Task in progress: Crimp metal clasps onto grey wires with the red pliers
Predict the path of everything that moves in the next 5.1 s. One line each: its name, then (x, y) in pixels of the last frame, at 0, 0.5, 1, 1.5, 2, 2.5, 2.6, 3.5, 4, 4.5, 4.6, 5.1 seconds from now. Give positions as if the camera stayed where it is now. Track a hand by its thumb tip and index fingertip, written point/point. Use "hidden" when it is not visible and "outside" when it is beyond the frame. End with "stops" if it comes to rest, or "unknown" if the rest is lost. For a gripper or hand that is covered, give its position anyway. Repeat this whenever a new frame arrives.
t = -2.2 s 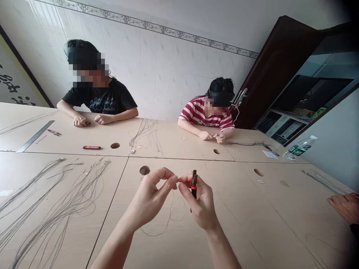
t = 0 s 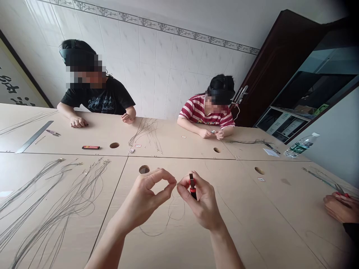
red and black pliers: (192, 188) (188, 192) (188, 194) (192, 194) (196, 193) (193, 192) (192, 192) (192, 191) (194, 191) (191, 192) (191, 192) (189, 194)
left hand: (172, 184)/(174, 187) (171, 186)/(171, 192) (174, 187)/(172, 192) (174, 190)/(174, 191) (173, 189)/(172, 193) (174, 184)/(173, 190) (173, 183)/(173, 191) (173, 184)/(173, 192) (169, 179)/(170, 188) (174, 184)/(172, 191) (174, 184)/(171, 192) (173, 187)/(172, 194)
right hand: (181, 184)/(185, 194) (182, 190)/(180, 194) (183, 192)/(179, 194) (182, 191)/(184, 197) (183, 189)/(185, 197) (180, 188)/(182, 197) (180, 187)/(182, 197) (181, 187)/(183, 195) (183, 188)/(185, 196) (181, 190)/(182, 197) stops

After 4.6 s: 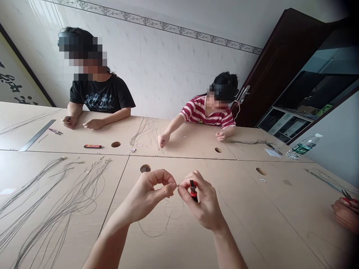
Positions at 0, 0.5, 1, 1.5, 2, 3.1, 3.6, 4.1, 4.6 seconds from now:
red and black pliers: (194, 191) (191, 193) (197, 190) (198, 190) (198, 189) (192, 188) (208, 184) (215, 181) (206, 183)
thin grey wire: (168, 214) (168, 215) (169, 214) (169, 214) (170, 214) (162, 177) (170, 215) (192, 191) hidden
left hand: (176, 184)/(174, 191) (176, 186)/(174, 194) (176, 179)/(175, 192) (176, 183)/(174, 191) (167, 165)/(184, 173) (134, 148)/(148, 145) (188, 183)/(189, 225) (194, 189)/(194, 225) (171, 217)/outside
right hand: (183, 188)/(183, 195) (182, 189)/(183, 196) (184, 186)/(188, 194) (185, 185)/(188, 194) (186, 184)/(189, 191) (179, 182)/(179, 191) (196, 175)/(195, 184) (204, 171)/(201, 178) (195, 173)/(193, 183)

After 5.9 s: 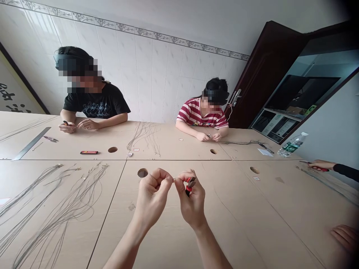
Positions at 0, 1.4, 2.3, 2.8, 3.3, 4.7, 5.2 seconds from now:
red and black pliers: (189, 188) (176, 182) (175, 180) (177, 179) (180, 179) (178, 181) (174, 182)
thin grey wire: (172, 180) (154, 171) (158, 176) (159, 177) (161, 177) (158, 184) (150, 183)
left hand: (170, 178)/(168, 188) (161, 172)/(160, 179) (165, 178)/(164, 182) (169, 177)/(169, 186) (170, 178)/(175, 183) (167, 183)/(170, 193) (167, 182)/(168, 183)
right hand: (177, 179)/(180, 188) (174, 189)/(169, 187) (170, 184)/(178, 190) (172, 185)/(180, 189) (176, 186)/(179, 190) (175, 186)/(172, 189) (173, 187)/(176, 192)

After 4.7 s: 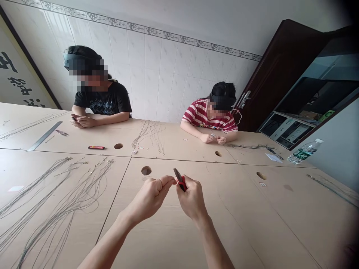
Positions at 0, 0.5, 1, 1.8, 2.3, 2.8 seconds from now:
red and black pliers: (181, 181) (178, 181) (186, 183) (185, 185) (187, 191) (195, 209)
thin grey wire: (162, 182) (154, 181) (168, 178) (169, 180) (172, 188) (178, 205)
left hand: (171, 181)/(174, 192) (171, 180)/(172, 182) (168, 180)/(169, 185) (171, 183)/(170, 181) (172, 187)/(169, 196) (178, 204)/(177, 202)
right hand: (178, 185)/(176, 188) (176, 186)/(179, 192) (175, 181)/(172, 180) (174, 182)/(176, 188) (176, 189)/(179, 196) (185, 206)/(190, 214)

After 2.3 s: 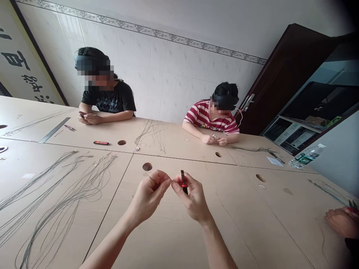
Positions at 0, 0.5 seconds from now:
red and black pliers: (184, 184) (191, 200)
thin grey wire: (170, 180) (175, 196)
left hand: (170, 180)/(167, 188) (175, 195)/(175, 193)
right hand: (174, 182)/(176, 189) (182, 197)/(186, 205)

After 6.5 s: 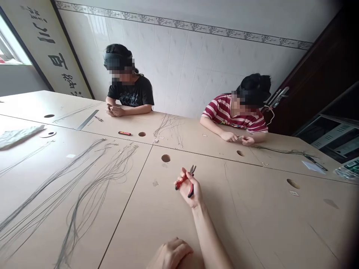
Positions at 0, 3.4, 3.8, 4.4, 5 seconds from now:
red and black pliers: (188, 179) (186, 185) (186, 185) (193, 181) (222, 163)
right hand: (186, 171)/(182, 171) (185, 178)/(184, 176) (185, 178)/(184, 177) (190, 175)/(188, 173) (209, 160)/(205, 158)

